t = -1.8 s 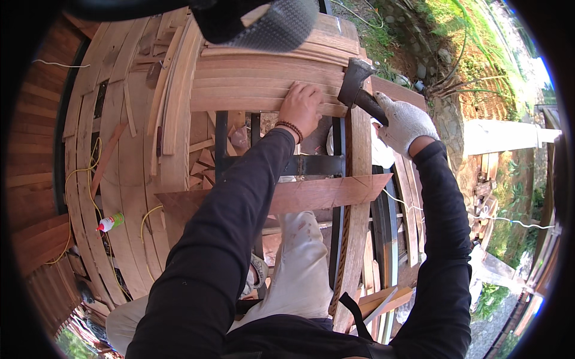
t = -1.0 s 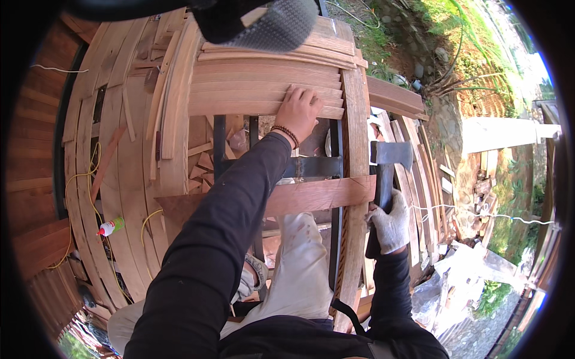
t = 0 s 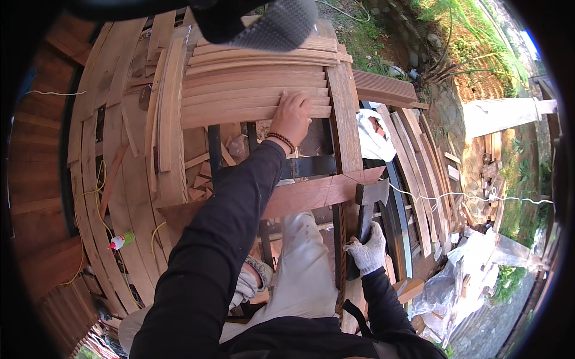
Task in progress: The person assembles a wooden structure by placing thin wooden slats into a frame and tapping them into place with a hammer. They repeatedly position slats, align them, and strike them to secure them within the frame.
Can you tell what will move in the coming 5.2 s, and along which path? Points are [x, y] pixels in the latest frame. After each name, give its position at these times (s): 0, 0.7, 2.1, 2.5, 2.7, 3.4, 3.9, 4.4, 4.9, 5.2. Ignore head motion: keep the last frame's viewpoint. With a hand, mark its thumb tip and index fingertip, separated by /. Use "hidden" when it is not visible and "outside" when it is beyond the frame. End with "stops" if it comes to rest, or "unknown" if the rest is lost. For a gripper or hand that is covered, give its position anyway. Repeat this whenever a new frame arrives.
black-handled hatchet: [367, 211] [358, 248] hidden hidden hidden hidden [355, 244] [354, 248] [353, 224] [355, 222]
left hand: [307, 118]/[310, 102] [200, 104]/[214, 114] [208, 109]/[216, 116] [199, 130]/[197, 113] [201, 131]/[200, 115] [205, 126]/[203, 114] [209, 125]/[205, 113] [205, 129]/[205, 114] [163, 283]/[162, 272] [147, 269]/[144, 262]
right hand: [352, 240]/[363, 227] [349, 231]/[365, 223] [270, 126]/[274, 127] [229, 123]/[223, 114] [239, 133]/[227, 116] [248, 121]/[242, 111] [313, 120]/[311, 108] [355, 234]/[366, 214] [340, 260]/[367, 238] [340, 255]/[369, 231]

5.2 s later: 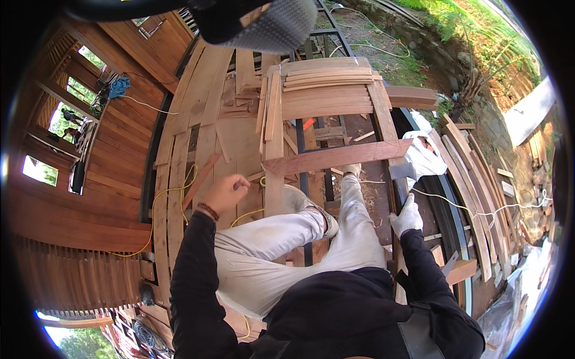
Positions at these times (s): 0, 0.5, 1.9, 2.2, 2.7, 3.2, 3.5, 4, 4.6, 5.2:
thin wooden slat: [272, 105] [270, 108] [284, 107] [286, 124] [351, 148] [349, 155] [301, 179] [366, 173] [338, 126] [332, 123]
left hand: [247, 187]/[244, 187] [264, 148]/[259, 152] [295, 161]/[297, 156] [325, 199]/[328, 192] [337, 229]/[336, 224] [338, 232]/[338, 224] [326, 211]/[324, 196] [345, 195]/[341, 179] [324, 131]/[330, 116] [320, 130]/[325, 115]
right hand: [393, 217]/[413, 194] [392, 218]/[414, 196] [397, 219]/[417, 198] [371, 201]/[373, 183] [349, 205]/[343, 190] [352, 214]/[349, 201] [334, 233]/[331, 223] [377, 177]/[375, 165] [371, 126]/[372, 124] [364, 121]/[364, 121]

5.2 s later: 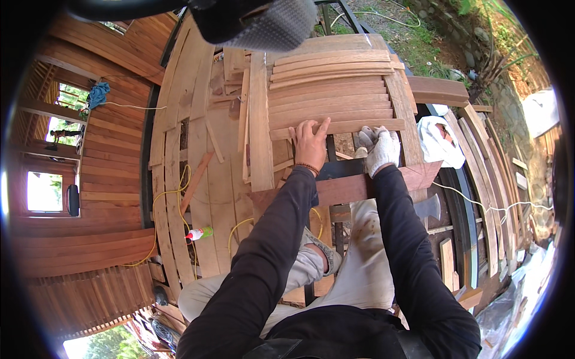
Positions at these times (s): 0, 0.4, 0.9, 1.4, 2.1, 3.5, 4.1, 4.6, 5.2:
black-handled hatchet: [426, 210] [426, 210] [426, 210] [426, 210] [423, 235] [422, 151] [418, 152] [393, 148] [390, 149]
left hand: [323, 137]/[329, 119] [323, 135]/[330, 118] [323, 136]/[327, 119] [344, 131]/[347, 116] [343, 131]/[346, 117] [340, 131]/[345, 117] [356, 130]/[355, 108] [366, 129]/[369, 107] [370, 130]/[371, 105]
right hand: [381, 127]/[381, 127] [382, 124]/[383, 124] [375, 127]/[375, 125] [378, 130]/[378, 127] [413, 263]/[426, 248] [415, 160]/[416, 157] [409, 166]/[415, 157] [379, 163]/[401, 145] [381, 163]/[395, 145]

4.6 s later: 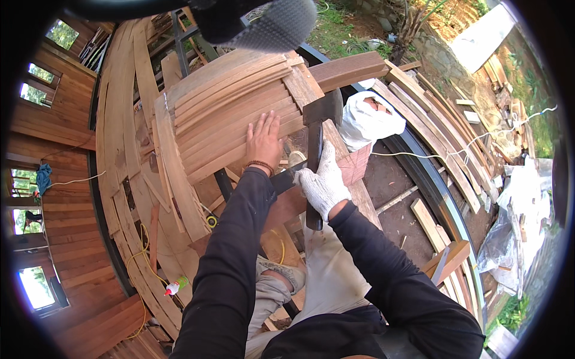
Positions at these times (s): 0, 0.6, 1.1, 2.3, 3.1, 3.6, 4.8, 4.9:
black-handled hatchet: [315, 148] [311, 151] [332, 148] [316, 148] [329, 141] [348, 141] [341, 112] [336, 111]
right hand: [300, 173]/[320, 144] [301, 172]/[313, 146] [313, 170]/[325, 145] [306, 165]/[313, 149] [314, 163]/[322, 134] [333, 167]/[343, 130] [341, 133]/[331, 98] [339, 128]/[326, 95]

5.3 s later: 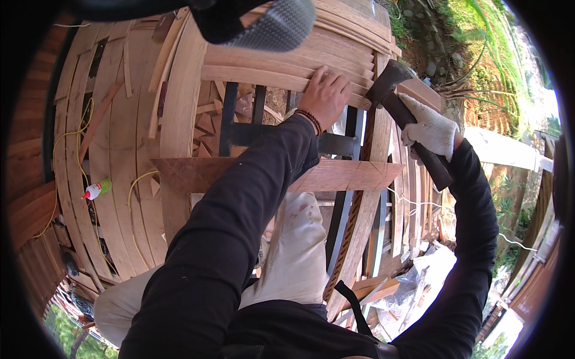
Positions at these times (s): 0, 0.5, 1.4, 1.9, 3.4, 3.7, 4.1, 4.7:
black-handled hatchet: [402, 115] [412, 132] [373, 250] [321, 159] [352, 150] [381, 151] [379, 82] [375, 79]
thin wooden slat: [286, 81] [286, 80] [292, 84] [300, 84] [293, 85] [292, 83] [293, 84] [297, 84]
reddish plank with angled ends: [292, 178] [292, 178] [294, 201] [277, 234] stops
left hand: [342, 95]/[348, 86] [344, 96]/[350, 90] [324, 212]/[312, 183] [270, 92]/[281, 68] [285, 89]/[292, 72] [278, 88]/[282, 68] [254, 86]/[260, 67] [255, 88]/[262, 69]
right hand: [410, 133]/[401, 96] [411, 157]/[417, 113] [353, 268]/[369, 246] [326, 152]/[323, 154] [330, 153]/[359, 135] [362, 154]/[377, 137] [387, 108]/[387, 78] [280, 103]/[281, 74]

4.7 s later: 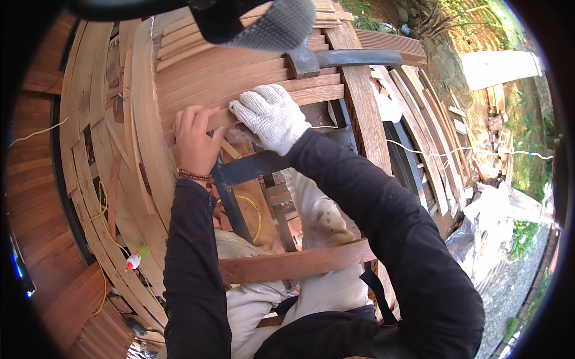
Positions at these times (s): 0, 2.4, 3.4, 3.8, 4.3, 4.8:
black-handled hatchet: [332, 59] [332, 59] [332, 59] [332, 59] [328, 55] [299, 64]
reddish plank with angled ends: [283, 266] [291, 200] [300, 192] [300, 192] [286, 197] [282, 223]
left hand: [222, 128]/[217, 109] [185, 357]/[170, 353] outside/[163, 351] [242, 304]/[223, 283] [246, 220]/[244, 193] [245, 248]/[239, 222]
right hand: [250, 133]/[235, 107] [332, 192]/[323, 169] [355, 237]/[376, 212] [372, 215]/[390, 196] [332, 76]/[325, 49] [299, 79]/[288, 58]

